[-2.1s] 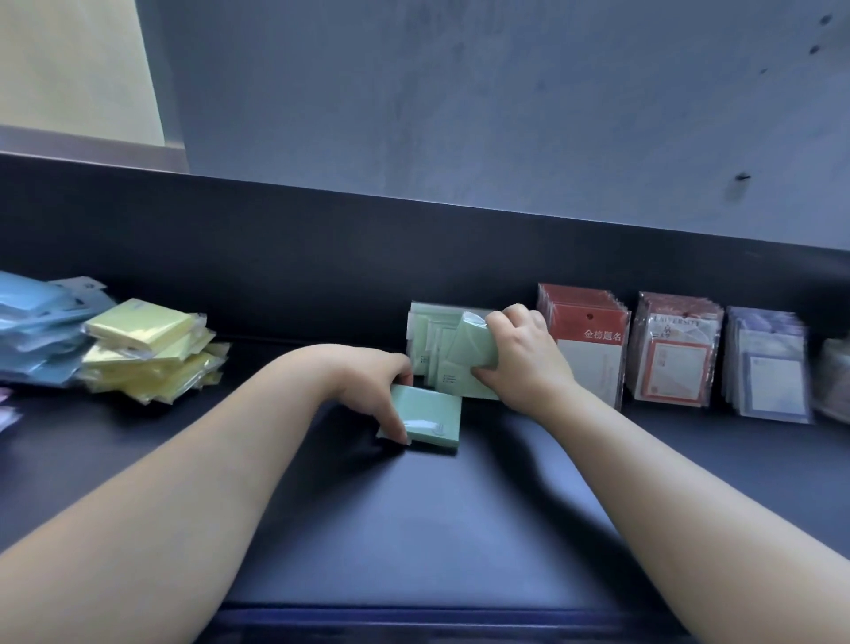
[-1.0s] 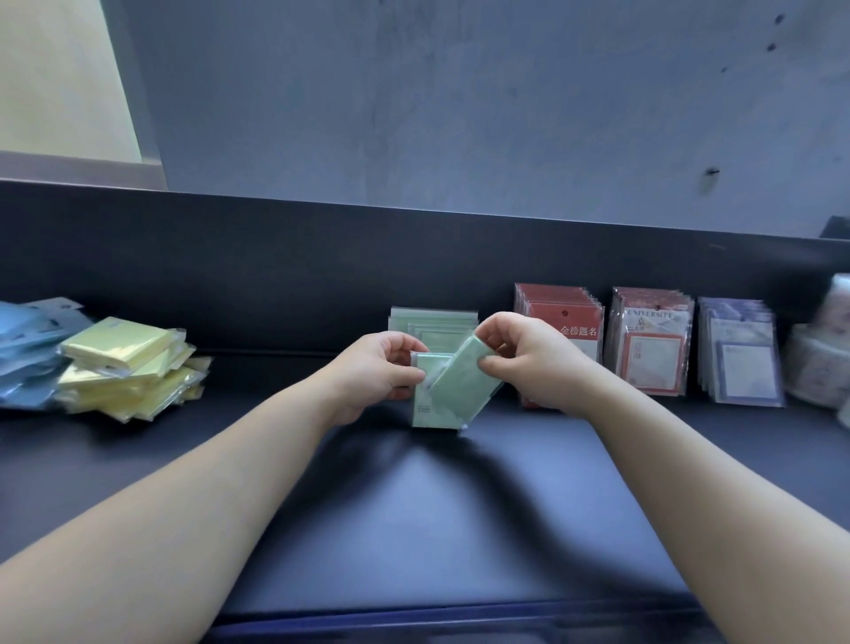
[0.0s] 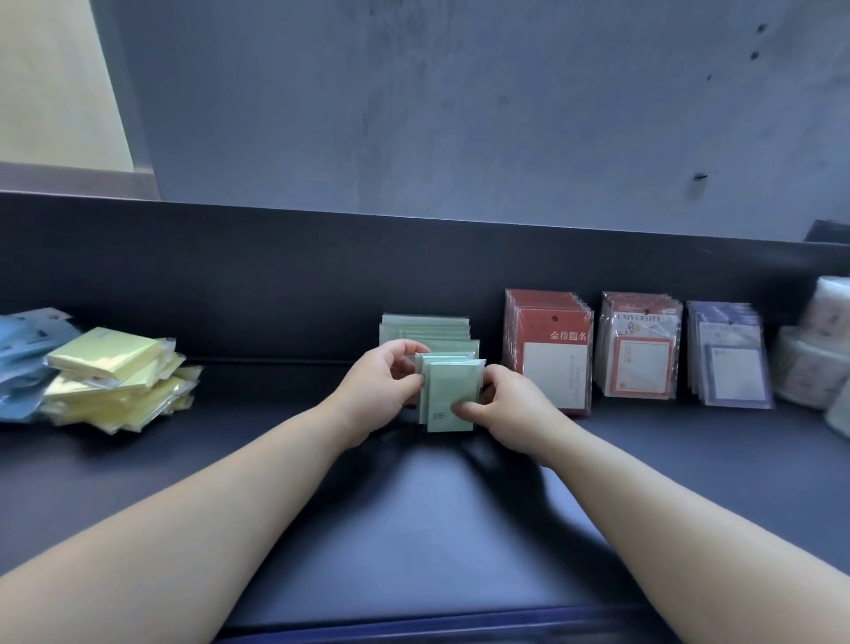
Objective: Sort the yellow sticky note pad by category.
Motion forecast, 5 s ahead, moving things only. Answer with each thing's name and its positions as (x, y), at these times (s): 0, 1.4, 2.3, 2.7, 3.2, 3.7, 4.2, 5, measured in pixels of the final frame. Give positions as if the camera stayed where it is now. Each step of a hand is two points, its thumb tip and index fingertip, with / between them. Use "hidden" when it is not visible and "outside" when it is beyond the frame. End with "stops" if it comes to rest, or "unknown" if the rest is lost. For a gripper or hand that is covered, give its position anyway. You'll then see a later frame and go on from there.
large yellow sticky note pads: (126, 404) (126, 404) (126, 404) (126, 404) (126, 404) (126, 404) (138, 407) (197, 380)
medium yellow sticky note pads: (110, 378) (110, 378) (110, 378) (110, 378) (110, 378) (110, 378) (164, 418) (198, 462)
small yellow sticky note pads with round label: (104, 353) (104, 353) (104, 353) (104, 353) (104, 353) (104, 353) (175, 378) (214, 426)
left hand: (420, 380)/(432, 358) (394, 380)/(379, 338) (420, 381)/(429, 373) (408, 359)/(408, 344) (250, 354)/(256, 343) (77, 362)/(70, 339) (94, 367)/(131, 355) (174, 381)/(177, 377)
right hand: (454, 405)/(465, 394) (435, 403)/(447, 358) (445, 403)/(451, 357) (450, 376)/(489, 312) (292, 404)/(287, 361) (126, 349)/(153, 314) (170, 410)/(207, 359) (211, 458)/(227, 374)

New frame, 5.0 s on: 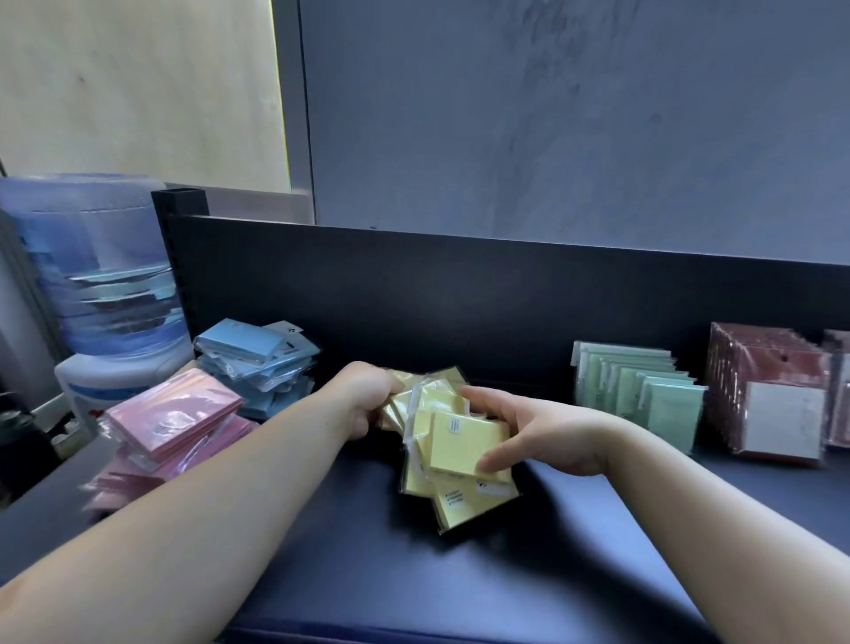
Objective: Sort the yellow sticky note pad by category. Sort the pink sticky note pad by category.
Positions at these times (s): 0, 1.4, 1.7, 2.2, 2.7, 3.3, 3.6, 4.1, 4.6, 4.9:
large yellow sticky note pads: (418, 396) (431, 377) (443, 369) (453, 375) (498, 371) (509, 370) (509, 358) stops
medium yellow sticky note pads: (458, 478) (465, 501) (465, 501) (465, 501) (465, 501) (465, 501) (465, 501) (469, 503) (504, 420) (523, 413)
small yellow sticky note pads with round label: (467, 445) (539, 570) stops
left hand: (399, 395)/(405, 392) (407, 344)/(410, 349) (422, 363)/(422, 343) (422, 362)/(413, 334) (472, 366)/(473, 358) (477, 362)/(461, 346) (446, 375)/(434, 357) (447, 421)/(422, 432) (464, 365)/(468, 391) (456, 383)/(465, 378)
right hand: (480, 477)/(453, 394) (458, 355)/(443, 342) (464, 369)/(461, 327) (481, 401)/(481, 354) (536, 389)/(539, 350) (543, 389)/(555, 349) (538, 374)/(549, 333) (458, 502)/(444, 436) (499, 425)/(513, 402) (524, 411)/(515, 379)

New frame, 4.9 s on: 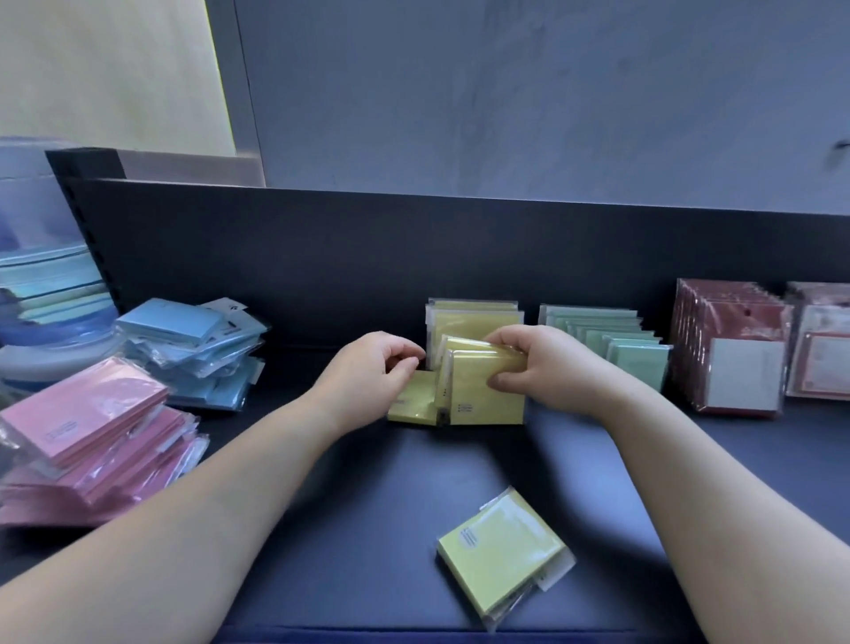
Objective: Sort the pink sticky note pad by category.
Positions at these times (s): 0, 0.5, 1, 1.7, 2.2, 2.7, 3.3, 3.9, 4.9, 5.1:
medium yellow sticky note pads: (483, 384) (491, 355) (480, 352) (490, 351) (490, 351) (490, 351) (505, 337) (491, 334) (482, 341) (482, 341)
small yellow sticky note pad: (414, 397) (417, 400) (413, 400) (424, 402) (430, 407) (485, 374) hidden hidden hidden hidden
small yellow sticky note pads with round label: (502, 552) (502, 552) (502, 552) (491, 494) (445, 400) (499, 380) (502, 368) (489, 367) (497, 364) (497, 364)
left hand: (415, 356)/(424, 350) (429, 409)/(405, 351) (420, 402)/(410, 342) (413, 387)/(414, 344) (434, 355)/(437, 338) (456, 387)/(462, 357) (444, 351)/(408, 313) (443, 363)/(432, 326) (453, 382)/(445, 347) (418, 381)/(413, 345)
right hand: (487, 381)/(477, 348) (508, 361)/(490, 306) (476, 363)/(469, 348) (498, 516)/(498, 459) (467, 385)/(423, 323) (512, 362)/(486, 327) (489, 379)/(526, 330) (479, 377)/(509, 339) (499, 361)/(543, 313) (473, 369)/(477, 314)

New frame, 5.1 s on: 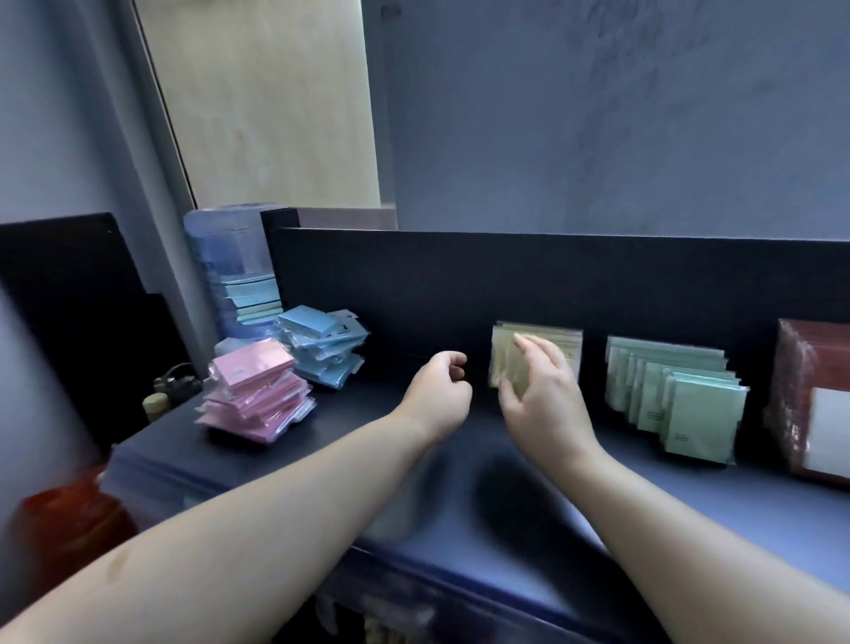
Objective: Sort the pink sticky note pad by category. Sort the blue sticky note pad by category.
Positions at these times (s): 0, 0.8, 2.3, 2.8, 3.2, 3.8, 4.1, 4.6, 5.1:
medium pink sticky note pad: hidden (255, 407) (463, 453) (465, 463) stops
small pink sticky note pad: hidden hidden (429, 406) (431, 416) (462, 367) (475, 458) stops
small pink sticky note pad: (251, 363) (267, 365) (395, 388) (386, 373) (382, 365) (393, 377) (456, 337) (470, 376) (469, 386)
medium pink sticky note pad: hidden (357, 403) (357, 403) (357, 403) (357, 403) (357, 403) (357, 403) (356, 379) (337, 353)
left hand: (462, 383)/(466, 355) (242, 346)/(241, 365) (380, 391)/(385, 381) (375, 374)/(377, 362) (367, 363)/(370, 348) (369, 365)/(380, 349) (363, 351)/(369, 363) (372, 368)/(369, 362) (338, 332)/(339, 329)
right hand: (506, 378)/(518, 332) (273, 355)/(298, 386) (458, 466)/(487, 485) (423, 437)/(398, 411) (474, 353)/(457, 352) (393, 369)/(402, 336) (460, 353)/(459, 331) (477, 363)/(470, 354) (476, 375)/(469, 362)

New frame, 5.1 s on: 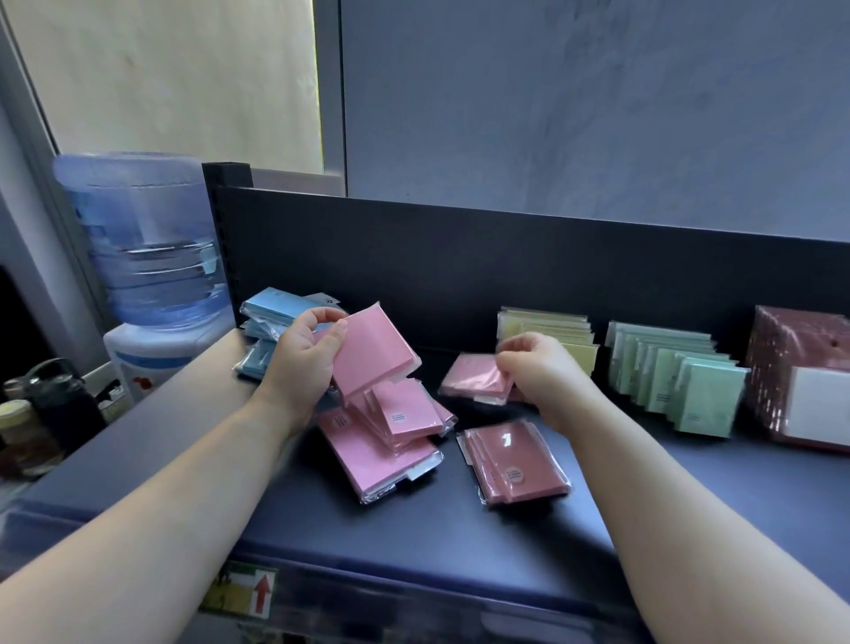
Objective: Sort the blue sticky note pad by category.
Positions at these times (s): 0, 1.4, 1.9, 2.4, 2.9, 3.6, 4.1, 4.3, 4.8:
small pink sticky note pad: (521, 457) (528, 495) (460, 370) (459, 392) (459, 392) (459, 392) hidden hidden hidden
small pink sticky note pad: (478, 377) (449, 396) (449, 396) (449, 396) (449, 396) (449, 396) hidden hidden hidden
medium pink sticky note pad: (368, 349) (520, 455) (508, 348) (521, 433) (519, 463) stops
small pink sticky note pad: (405, 408) (409, 410) (404, 410) (402, 410) (401, 394) (468, 360) (464, 387) stops
large pink sticky note pad: (393, 422) (393, 422) (393, 422) (393, 422) (393, 422) (398, 409) (375, 381) (382, 386) (354, 443)
left hand: (344, 322)/(349, 319) (411, 398)/(410, 386) (405, 400)/(397, 386) (405, 397)/(399, 386) (407, 376)/(406, 359) (401, 402)/(377, 363) (354, 349)/(360, 327) (365, 356)/(384, 351) (366, 409)/(328, 400)
right hand: (502, 366)/(490, 352) (522, 486)/(512, 437) (501, 359)/(500, 355) (522, 411)/(510, 399) (416, 390)/(424, 353) (490, 356)/(473, 319) (463, 376)/(495, 392) (387, 369)/(407, 346) (350, 479)/(371, 416)

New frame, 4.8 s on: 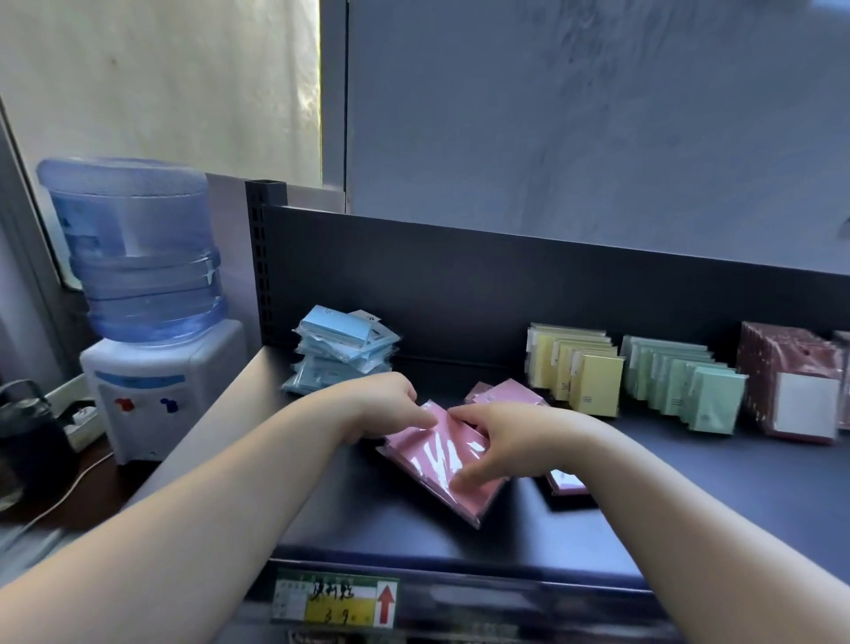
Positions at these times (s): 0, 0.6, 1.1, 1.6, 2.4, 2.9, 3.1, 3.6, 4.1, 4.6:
medium pink sticky note pad: (577, 468) (577, 468) (577, 468) (577, 468) (577, 468) (577, 468) (577, 468) (583, 453) (521, 386) (484, 365)
medium pink sticky note pad: (568, 481) (568, 481) (568, 481) (568, 481) (568, 481) (568, 481) (568, 481) (577, 451) (518, 388) (483, 366)
small pink sticky note pad: (510, 396) (510, 396) (510, 396) (510, 396) (510, 396) (487, 417) (490, 413) (460, 415) (461, 431) (459, 431)
large pink sticky note pad: (445, 455) (447, 408) (447, 401) (461, 334) (462, 353) stops
large pink sticky note pads: (442, 467) (448, 403) (447, 397) (461, 328) (462, 347) stops
left hand: (439, 423)/(406, 415) (433, 409)/(424, 370) (413, 395)/(426, 363) (442, 326)/(447, 303) (455, 356)/(430, 313) (526, 397)/(483, 379) (525, 417)/(496, 376) (482, 444)/(462, 397) (491, 447)/(476, 408) (484, 450)/(463, 416)
right hand: (446, 489)/(442, 429) (474, 412)/(445, 373) (465, 395)/(441, 364) (489, 323)/(464, 303) (519, 350)/(519, 353) (511, 400)/(509, 397) (544, 422)/(526, 396) (582, 463)/(579, 424) (524, 390)/(518, 368) (489, 370)/(478, 325)

